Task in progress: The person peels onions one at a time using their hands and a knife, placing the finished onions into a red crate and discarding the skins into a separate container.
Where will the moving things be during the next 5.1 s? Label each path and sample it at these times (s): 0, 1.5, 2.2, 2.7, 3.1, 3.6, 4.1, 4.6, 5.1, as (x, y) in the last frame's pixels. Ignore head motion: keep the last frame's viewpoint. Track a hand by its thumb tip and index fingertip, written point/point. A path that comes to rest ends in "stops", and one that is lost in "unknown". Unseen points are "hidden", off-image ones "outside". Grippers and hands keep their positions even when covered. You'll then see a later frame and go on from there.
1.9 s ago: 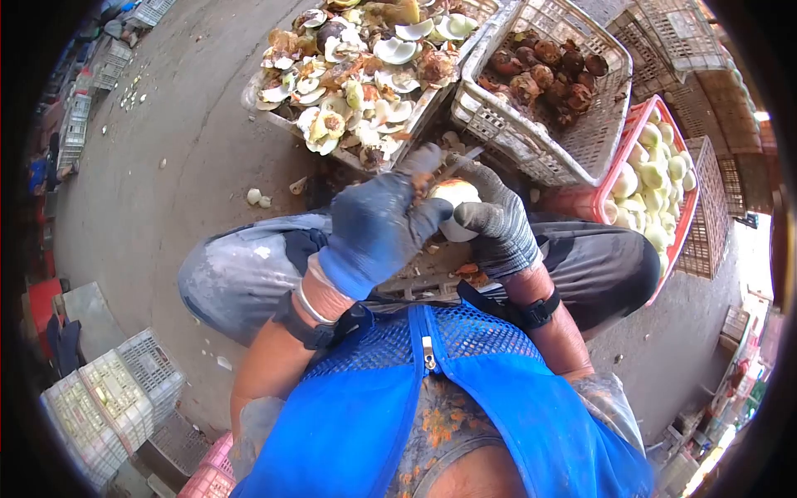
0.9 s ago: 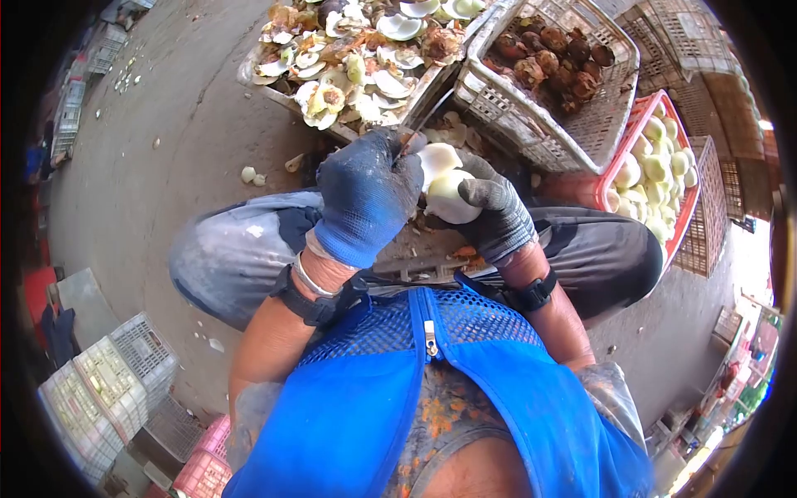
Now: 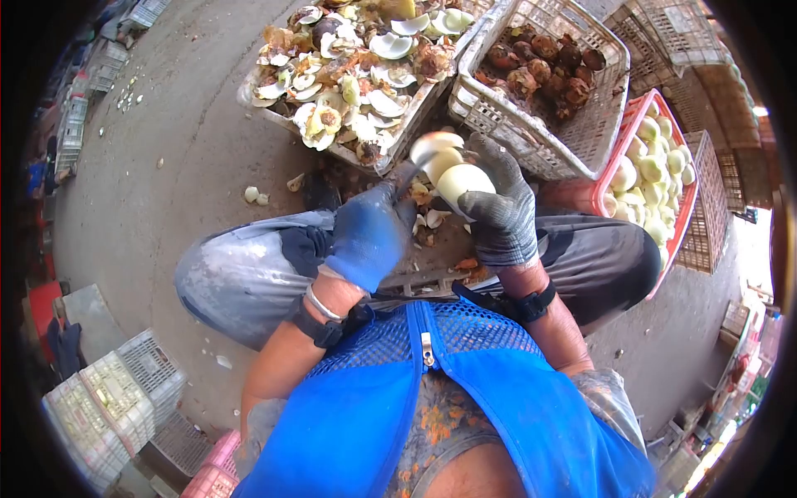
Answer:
curved knife: (416, 169) (399, 112) (446, 167) (438, 162) (449, 160) (500, 38) (513, 203) (388, 170) (455, 229)
white onion: (464, 189) (629, 194) hidden hidden hidden hidden hidden hidden hidden
yellow-green onion: hidden (539, 127) (539, 127) (539, 127) (548, 137) (568, 80) (515, 189) (493, 165) (467, 198)
left hand: (403, 199)/(404, 166) (414, 142)/(404, 121) (458, 193)/(452, 188) (446, 176)/(442, 180) (454, 176)/(449, 172) (547, 102)/(509, 45) (463, 215)/(480, 144) (397, 213)/(395, 181) (421, 209)/(445, 159)
right hand: (465, 196)/(472, 142) (637, 207)/(649, 188) (547, 88)/(548, 94) (531, 129)/(533, 131) (531, 126)/(534, 128) (571, 97)/(550, 9) (482, 239)/(512, 95) (444, 222)/(502, 72) (434, 246)/(450, 130)

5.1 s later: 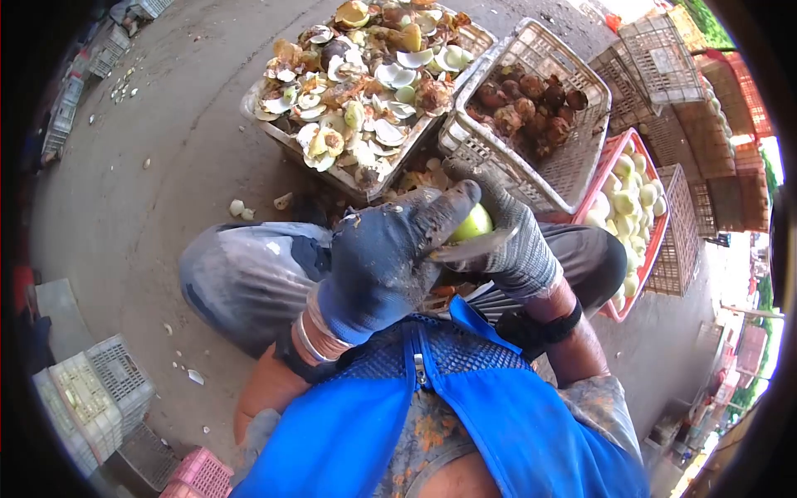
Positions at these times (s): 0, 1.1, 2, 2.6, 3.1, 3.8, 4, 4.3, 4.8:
curved knife: (466, 249) (365, 186) (454, 189) (377, 167) (433, 199) (436, 184) (424, 189) (381, 180) (381, 166)
yellow-green onion: (468, 224) (496, 266) (516, 170) (500, 178) (494, 173) (480, 173) (468, 176) (464, 188) (452, 188)
left hand: (435, 231)/(463, 189) (397, 218)/(398, 204) (435, 228)/(444, 187) (411, 192)/(405, 174) (433, 215)/(435, 180) (433, 213)/(432, 178) (431, 208)/(430, 187) (414, 193)/(417, 197) (418, 194)/(418, 184)
right hand: (441, 265)/(457, 164) (487, 281)/(491, 186) (519, 186)/(541, 121) (487, 185)/(523, 135) (477, 179)/(521, 138) (471, 175)/(500, 141) (466, 174)/(484, 141) (473, 185)/(479, 150) (477, 189)/(455, 155)

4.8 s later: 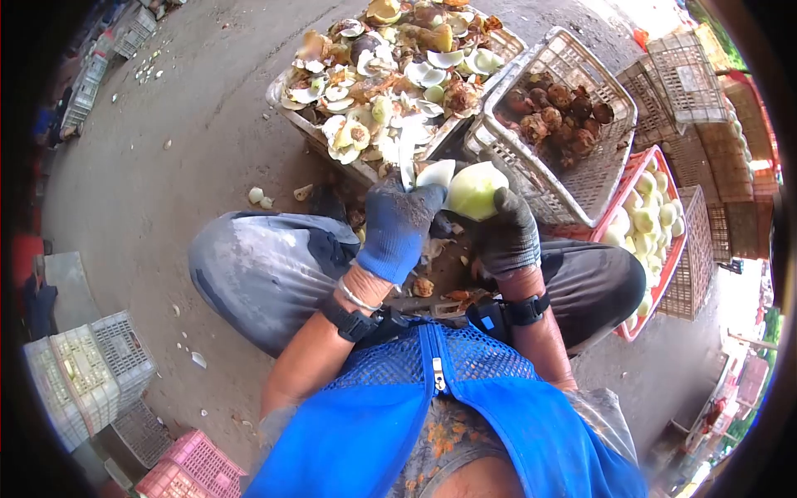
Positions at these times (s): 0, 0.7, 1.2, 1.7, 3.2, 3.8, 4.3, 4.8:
curved knife: (407, 163) (467, 180) (455, 179) (387, 133) (464, 194) (404, 129) (395, 130) (446, 175)
yellow-green onion: (477, 190) (474, 207) (453, 210) (477, 201) (460, 197) (480, 208) (683, 267) (642, 228)
left hand: (443, 195)/(443, 184) (455, 203)/(449, 164) (433, 190)/(443, 172) (387, 156)/(388, 144) (447, 196)/(442, 188) (415, 139)/(404, 125) (399, 156)/(385, 130) (437, 190)/(443, 162)
right hand: (503, 193)/(483, 158) (482, 208)/(470, 170) (479, 206)/(451, 171) (507, 202)/(480, 165) (465, 202)/(457, 172) (515, 206)/(470, 170) (682, 268)/(689, 235) (638, 260)/(644, 239)

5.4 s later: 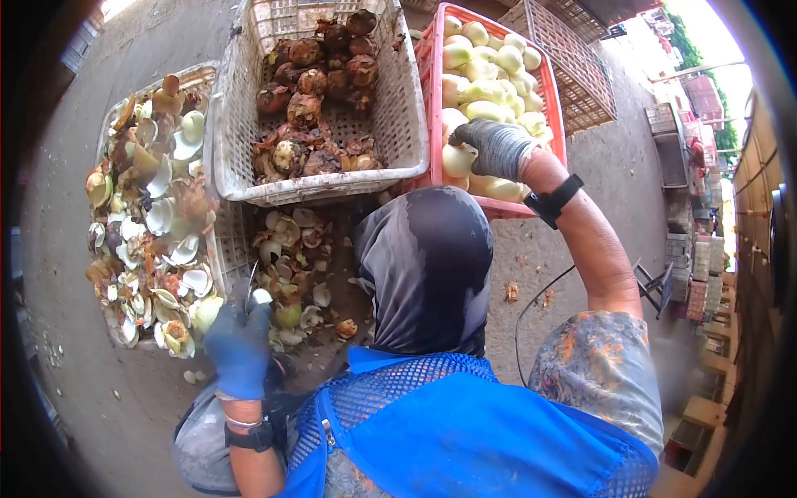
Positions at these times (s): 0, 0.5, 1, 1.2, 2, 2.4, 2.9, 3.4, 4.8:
curved knife: (250, 285) (267, 296) (278, 287) (292, 287) (303, 291) (268, 271) (277, 270) (276, 276) (248, 399)
large brown-skinned onion: (361, 70) (361, 70) (361, 70) (361, 70) (361, 70) (355, 72) (348, 74) (341, 77) (287, 368)
left hand: (259, 308)/(243, 287) (273, 318)/(261, 294) (288, 309)/(274, 285) (297, 309)/(285, 285) (319, 328)/(316, 299) (278, 297)/(279, 277) (281, 291)/(285, 278) (284, 294)/(285, 283) (276, 419)/(220, 384)
right hand: (477, 162)/(457, 142) (533, 222)/(531, 209) (480, 156)/(472, 148) (515, 161)/(514, 154) (558, 39)/(541, 30) (329, 53)/(338, 45) (351, 62)/(355, 56) (343, 70)/(344, 59) (314, 417)/(231, 276)

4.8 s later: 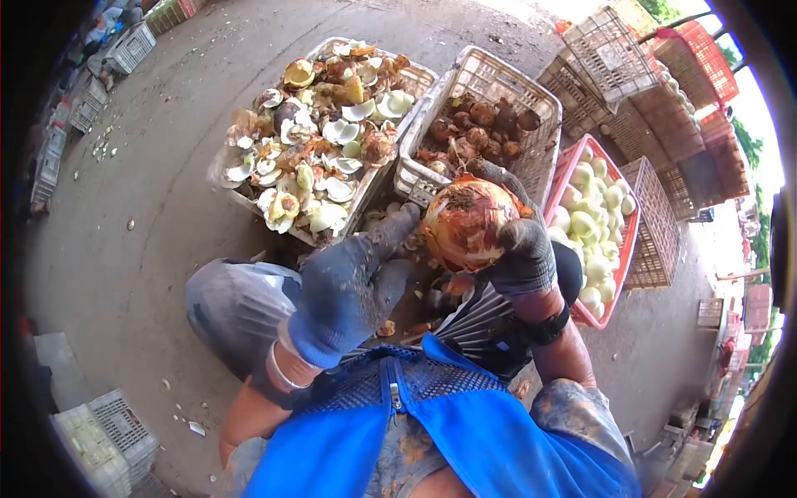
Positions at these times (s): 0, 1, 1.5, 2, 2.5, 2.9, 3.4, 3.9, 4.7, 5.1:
curved knife: (413, 233) (385, 288) (370, 278) (370, 299) (372, 307) (385, 277) (318, 247) (310, 247) (388, 279) (387, 273)
large brown-skinned onion: (471, 224) (432, 282) (416, 273) (410, 282) (413, 302) (405, 293) (385, 288) (383, 295) (422, 267) (410, 264)
left hand: (409, 266)/(410, 207) (374, 271)/(381, 233) (371, 282)/(368, 249) (357, 295)/(365, 247) (353, 333)/(363, 306) (374, 296)/(367, 258) (362, 296)/(372, 281) (357, 314)/(369, 290) (366, 295)/(374, 267) (362, 289)/(370, 254)
right hand: (495, 237)/(474, 166) (462, 261)/(397, 255) (447, 244)/(399, 246) (406, 288)/(394, 244) (405, 331)/(396, 252) (412, 286)/(393, 256) (420, 266)/(376, 258) (394, 290)/(378, 287) (457, 264)/(407, 246) (425, 251)/(397, 233)

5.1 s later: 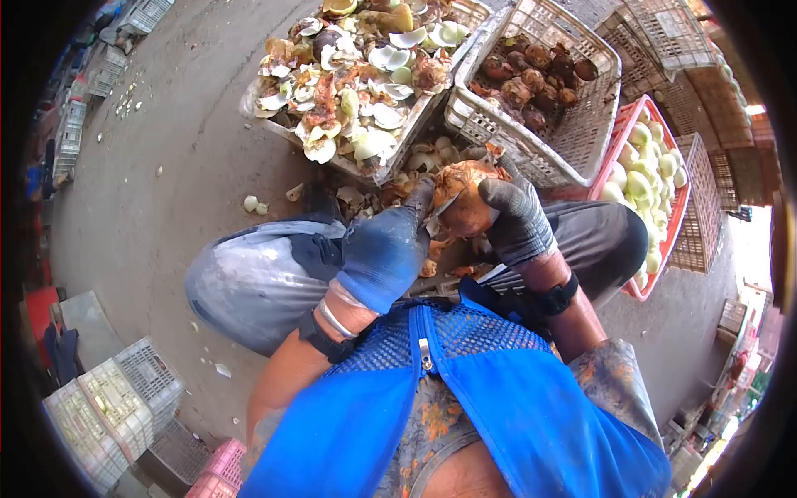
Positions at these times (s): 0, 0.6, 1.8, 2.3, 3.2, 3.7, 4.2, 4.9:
curved knife: (442, 208) (425, 237) (431, 247) (453, 203) (426, 219) (340, 157) (450, 241) (432, 217)
large brown-skinned onion: (468, 199) (463, 232) (454, 256) (451, 231) (451, 210) (466, 225) (481, 202) (454, 221)
left hand: (411, 224)/(424, 185) (418, 229)/(429, 176) (409, 288)/(426, 249) (432, 219)/(428, 199) (396, 231)/(396, 192) (357, 182)/(349, 163) (423, 251)/(422, 229) (405, 204)/(409, 179)
right hand: (492, 185)/(456, 163) (497, 221)/(452, 183) (466, 258)/(433, 216) (438, 246)/(434, 200) (471, 177)/(436, 170) (499, 216)/(456, 180) (507, 204)/(477, 158) (483, 192)/(435, 195)

